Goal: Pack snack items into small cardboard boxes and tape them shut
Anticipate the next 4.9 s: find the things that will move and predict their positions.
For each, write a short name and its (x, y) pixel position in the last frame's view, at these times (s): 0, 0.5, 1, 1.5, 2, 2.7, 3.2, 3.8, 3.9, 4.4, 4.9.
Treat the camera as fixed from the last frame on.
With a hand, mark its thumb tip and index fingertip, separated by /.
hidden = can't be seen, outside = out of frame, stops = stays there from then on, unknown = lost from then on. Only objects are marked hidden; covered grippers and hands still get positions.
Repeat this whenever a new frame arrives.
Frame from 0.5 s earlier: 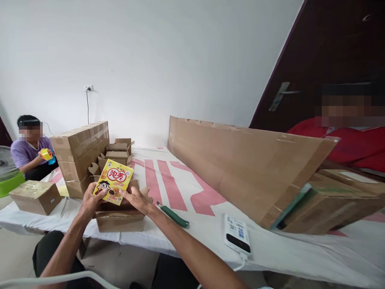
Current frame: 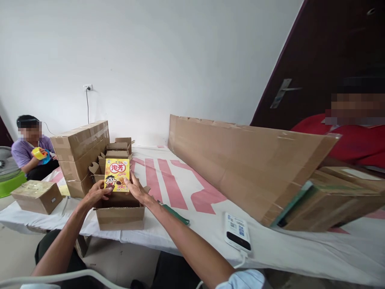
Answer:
yellow snack box: (117, 174) (118, 177) (117, 177) (117, 172) (116, 172) (85, 159) (102, 184) (112, 187) (112, 187) (113, 188) (114, 184)
small open cardboard box: (120, 211) (120, 211) (120, 211) (120, 211) (120, 211) (119, 211) (127, 215) stops
left hand: (115, 189)/(111, 184) (117, 191)/(113, 187) (117, 191)/(113, 186) (115, 187)/(112, 182) (116, 183)/(113, 179) (92, 169)/(87, 164) (93, 188)/(94, 180) (104, 187)/(108, 181) (104, 187)/(107, 180) (112, 191)/(117, 183) (114, 184)/(118, 177)
right hand: (122, 178)/(123, 169) (122, 179)/(124, 172) (123, 179)/(122, 172) (124, 176)/(122, 165) (124, 177)/(125, 161) (143, 202)/(136, 198) (153, 202)/(148, 203) (169, 207)/(169, 203) (172, 214)/(170, 208) (175, 218)/(172, 210) (175, 218)/(172, 210)

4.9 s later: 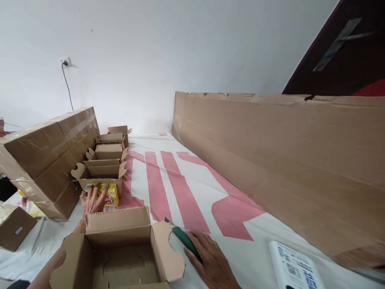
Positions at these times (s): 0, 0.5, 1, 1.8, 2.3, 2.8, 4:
yellow snack box: (103, 195) (105, 183) (103, 187) (95, 201) stops
small open cardboard box: (119, 257) (119, 257) (119, 257) (120, 258) (122, 260) (124, 266) (125, 259)
left hand: (102, 197)/(107, 186) (104, 186)/(109, 174) (100, 186)/(108, 176) outside/(105, 265) outside outside outside
right hand: (186, 247)/(182, 233) (186, 245)/(182, 233) (185, 243)/(180, 233) (185, 242)/(184, 240) (185, 244)/(187, 243) (187, 247)/(189, 247) (187, 246)/(186, 239)

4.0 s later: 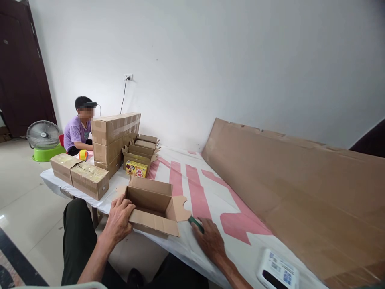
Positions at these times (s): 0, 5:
small open cardboard box: (150, 206) (174, 190)
left hand: (125, 224)/(138, 209) (158, 203)/(168, 190)

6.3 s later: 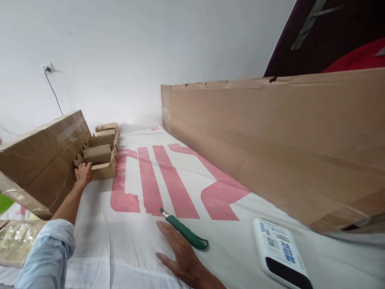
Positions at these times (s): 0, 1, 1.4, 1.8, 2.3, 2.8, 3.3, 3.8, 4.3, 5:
small open cardboard box: (97, 165) (90, 179) stops
small taped cardboard box: (18, 243) (5, 280) (12, 278) (70, 286) (76, 286) outside outside outside outside outside
left hand: (91, 173)/(92, 165) (30, 277)/(52, 225) (34, 266)/(55, 224) (107, 261)/(105, 224) (61, 249)/(68, 240) (58, 251)/(63, 246) (62, 249)/(66, 246) (62, 257)/(66, 255) (64, 251)/(70, 246) (64, 242)/(69, 248)
right hand: (161, 251)/(156, 225) (176, 229)/(175, 222) (175, 228)/(174, 223) (175, 227)/(177, 226) (176, 227)/(177, 226) (176, 227)/(178, 228) (175, 229)/(176, 226) (117, 237)/(122, 214) (118, 240)/(123, 215) (97, 240)/(95, 230)

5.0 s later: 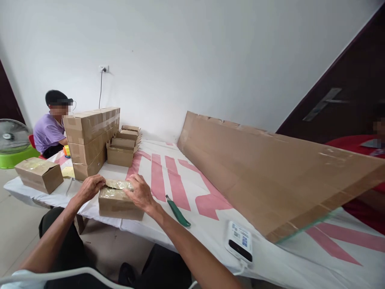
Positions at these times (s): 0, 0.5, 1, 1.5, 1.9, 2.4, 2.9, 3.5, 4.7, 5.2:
green utility knife: (177, 213) (177, 213) (177, 213) (178, 217) (174, 207) (132, 188) (121, 185) (117, 184) (150, 190) hidden
left hand: (104, 182)/(105, 187) (103, 182)/(104, 186) (102, 190)/(106, 192) (104, 199)/(111, 191) (101, 200)/(108, 190) (101, 201)/(107, 190) (103, 202)/(107, 190) (101, 202)/(107, 189) (106, 201)/(113, 188) (108, 201)/(116, 188)
right hand: (125, 189)/(124, 183) (108, 185)/(108, 186) (107, 184)/(107, 186) (161, 196)/(161, 196) (178, 212)/(177, 212) (135, 189)/(132, 190) (127, 187)/(125, 189) (120, 186)/(121, 189) (149, 189)/(151, 193) unknown

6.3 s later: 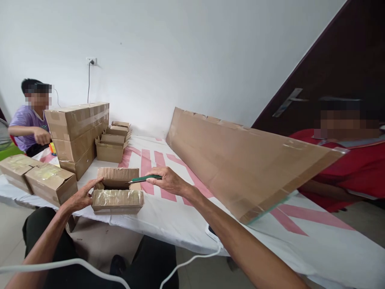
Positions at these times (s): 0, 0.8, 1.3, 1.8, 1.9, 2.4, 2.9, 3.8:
green utility knife: (146, 178) (154, 197) (163, 203) stops
left hand: (97, 199)/(104, 178) (98, 196)/(102, 181) (100, 193)/(104, 178) (104, 192)/(105, 176) (104, 193)/(105, 176) (105, 192)/(104, 175) (104, 191)/(105, 175) (105, 187)/(105, 174)
right hand: (149, 179)/(146, 181) (149, 184)/(146, 181) (122, 172)/(121, 172) (119, 170)/(120, 174) (123, 169)/(121, 172) (135, 191)/(135, 193) (133, 186)/(133, 189) (133, 207)/(133, 214)

